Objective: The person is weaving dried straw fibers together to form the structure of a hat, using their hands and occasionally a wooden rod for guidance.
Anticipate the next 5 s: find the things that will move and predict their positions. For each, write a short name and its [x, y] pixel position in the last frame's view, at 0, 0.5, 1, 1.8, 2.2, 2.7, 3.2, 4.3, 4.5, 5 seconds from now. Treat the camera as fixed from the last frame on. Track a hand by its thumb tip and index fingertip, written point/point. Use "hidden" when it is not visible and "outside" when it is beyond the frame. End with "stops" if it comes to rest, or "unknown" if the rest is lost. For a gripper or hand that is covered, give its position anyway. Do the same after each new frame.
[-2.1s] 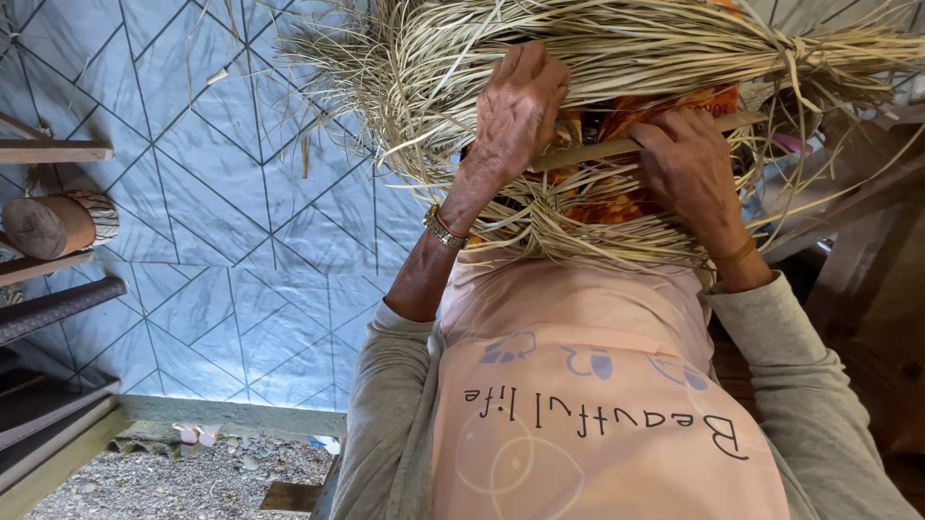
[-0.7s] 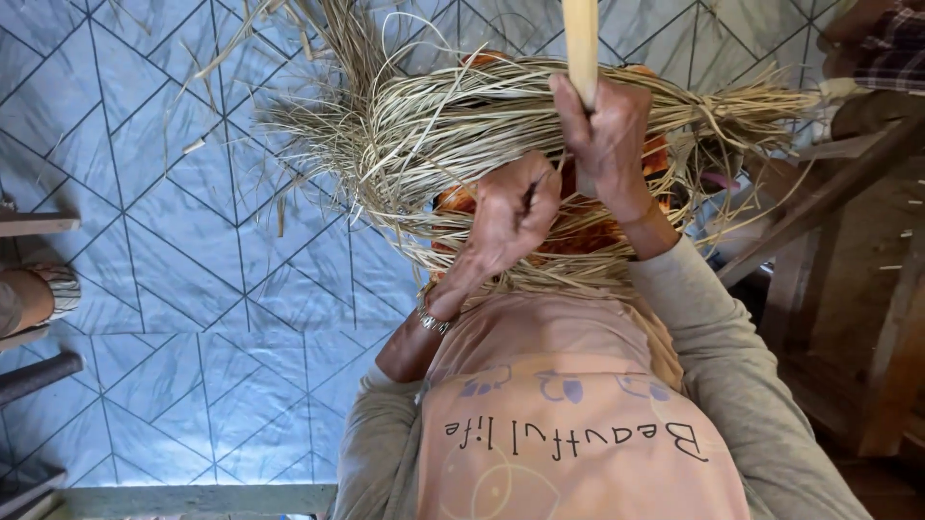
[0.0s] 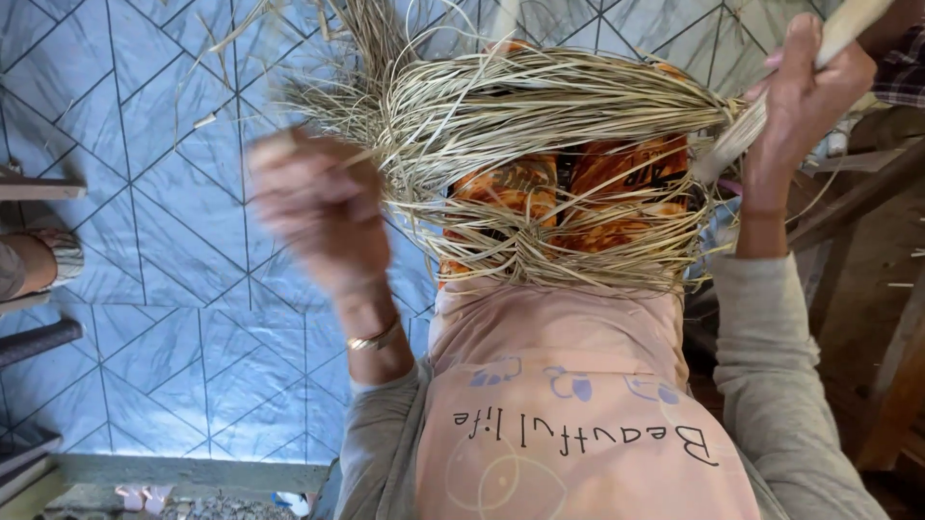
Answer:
flat wooden rod: [792, 82] [682, 98] [713, 71] [862, 59] [593, 156] [593, 168] stops
single straw strand: [340, 156] [532, 132] [473, 152] [175, 152] [288, 98] [439, 122] [652, 136] [600, 154] [618, 154] [611, 160]
left hand: [325, 158]/[310, 145] [574, 158]/[576, 144] [548, 195]/[550, 200] [201, 149]/[201, 134] [322, 112]/[326, 110] [459, 144]/[474, 151] [528, 215]/[526, 226] [527, 216]/[523, 223] [520, 220]/[508, 231] [516, 228]/[510, 239]
right hand: [808, 18]/[777, 53] [629, 96]/[644, 148] [711, 17]/[693, 54] [817, 58]/[848, 85] [579, 165]/[594, 158] [553, 208]/[536, 173] [736, 19]/[710, 36] [542, 221]/[547, 220] [546, 219]/[554, 219] [538, 248]/[539, 225]

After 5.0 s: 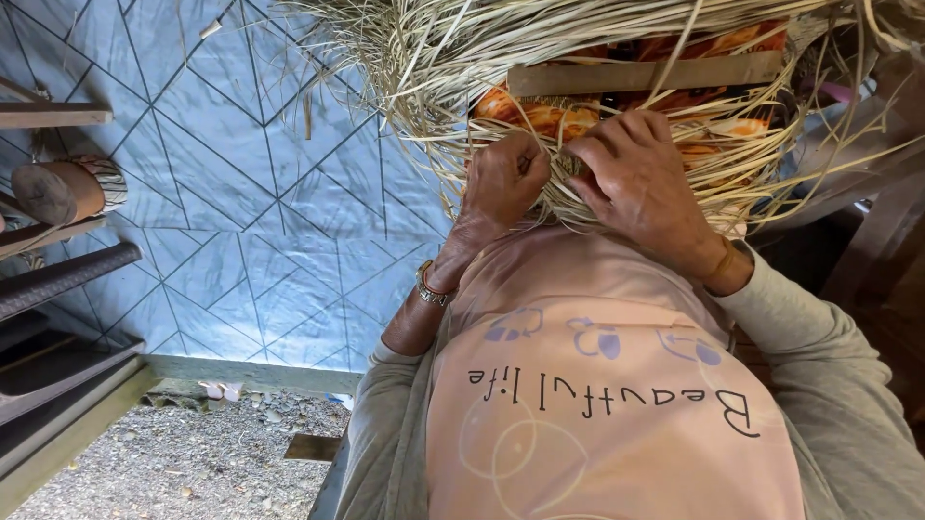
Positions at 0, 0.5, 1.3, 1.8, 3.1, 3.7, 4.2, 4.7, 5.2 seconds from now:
partly woven straw hat: [561, 176] [554, 193] [561, 194] [563, 190] [563, 193] [561, 192] [580, 168] [565, 123] [538, 116]
left hand: [542, 155]/[535, 168] [542, 167]/[542, 171] [549, 164]/[550, 170] [547, 174]/[547, 179] [554, 192]/[552, 199] [551, 183]/[551, 199] [555, 159]/[559, 170] [571, 118]/[558, 127] [565, 116]/[561, 115]
right hand: [567, 181]/[570, 152] [551, 177]/[550, 162] [576, 198]/[572, 187] [579, 205]/[572, 199] [570, 184]/[571, 192] [565, 208]/[580, 200] [632, 195]/[631, 189] unknown

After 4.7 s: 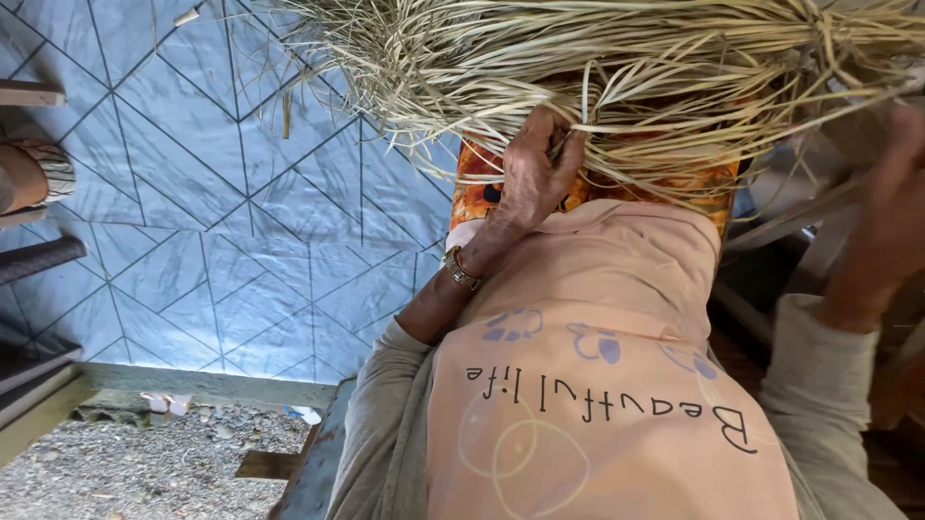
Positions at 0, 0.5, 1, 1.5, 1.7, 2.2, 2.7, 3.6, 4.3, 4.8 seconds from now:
partly woven straw hat: [581, 133] [562, 122] [568, 118] [571, 126] [576, 121] [555, 128] [546, 137] [560, 138] [530, 136] [558, 143]
left hand: [577, 131]/[564, 139] [570, 129]/[566, 128] [563, 136]/[558, 130] [569, 128]/[564, 135] [573, 127]/[561, 146] [564, 128]/[546, 129] [518, 131]/[519, 129] [541, 127]/[528, 123] [508, 125]/[503, 140] [519, 143]/[518, 154]

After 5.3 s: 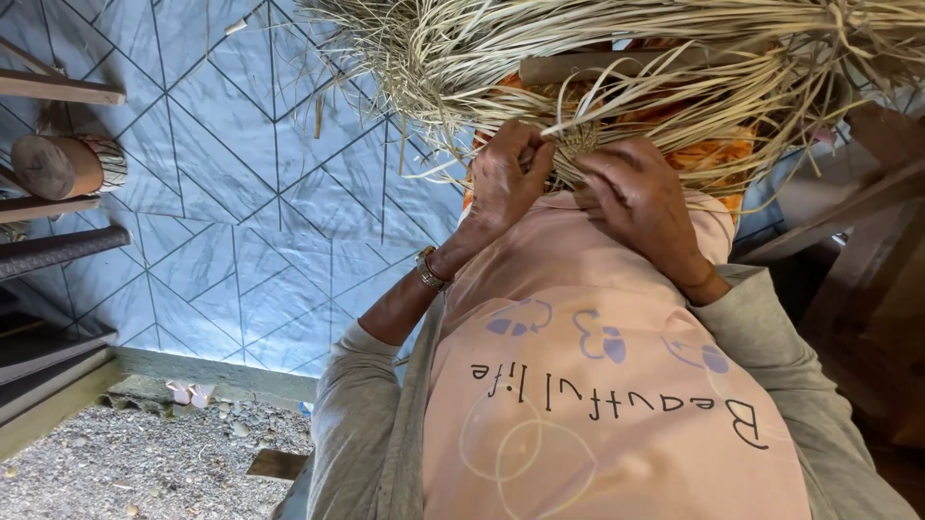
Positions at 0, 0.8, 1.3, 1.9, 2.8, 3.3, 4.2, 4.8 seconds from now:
partly woven straw hat: [574, 149] [589, 175] [585, 178] [591, 178] [590, 179] [591, 177] [599, 186] [616, 177]
left hand: [546, 148]/[544, 147] [573, 166]/[576, 165] [568, 169]/[571, 174] [573, 170]/[573, 175] [584, 167]/[577, 170] [568, 170]/[569, 163] [584, 173]/[582, 172] [600, 173]/[594, 172]
right hand: [587, 178]/[575, 160] [595, 209]/[596, 202] [594, 185]/[600, 175] [594, 200]/[600, 191] [597, 176]/[597, 159] [585, 193]/[594, 182] [600, 189]/[603, 185] [655, 194]/[655, 193]

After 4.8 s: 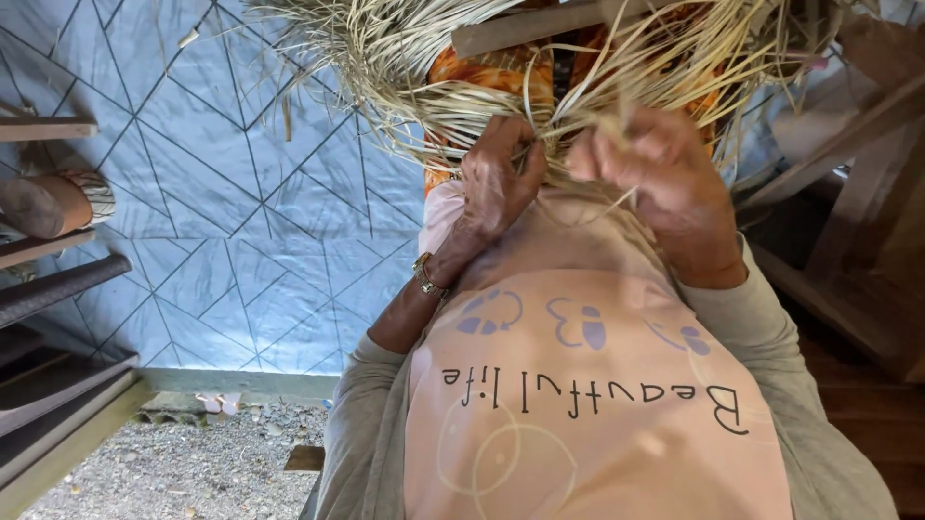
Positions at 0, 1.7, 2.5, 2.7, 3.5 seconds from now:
partly woven straw hat: [556, 147] [547, 154] [542, 145] [524, 126] [491, 124]
left hand: [540, 145]/[533, 145] [530, 144]/[504, 162] [523, 132]/[501, 158] [507, 114]/[502, 128] [469, 109]/[469, 118]
right hand: [581, 166]/[582, 165] [584, 145]/[582, 126] [766, 234]/[758, 261] [555, 145]/[544, 102] [509, 125]/[483, 109]

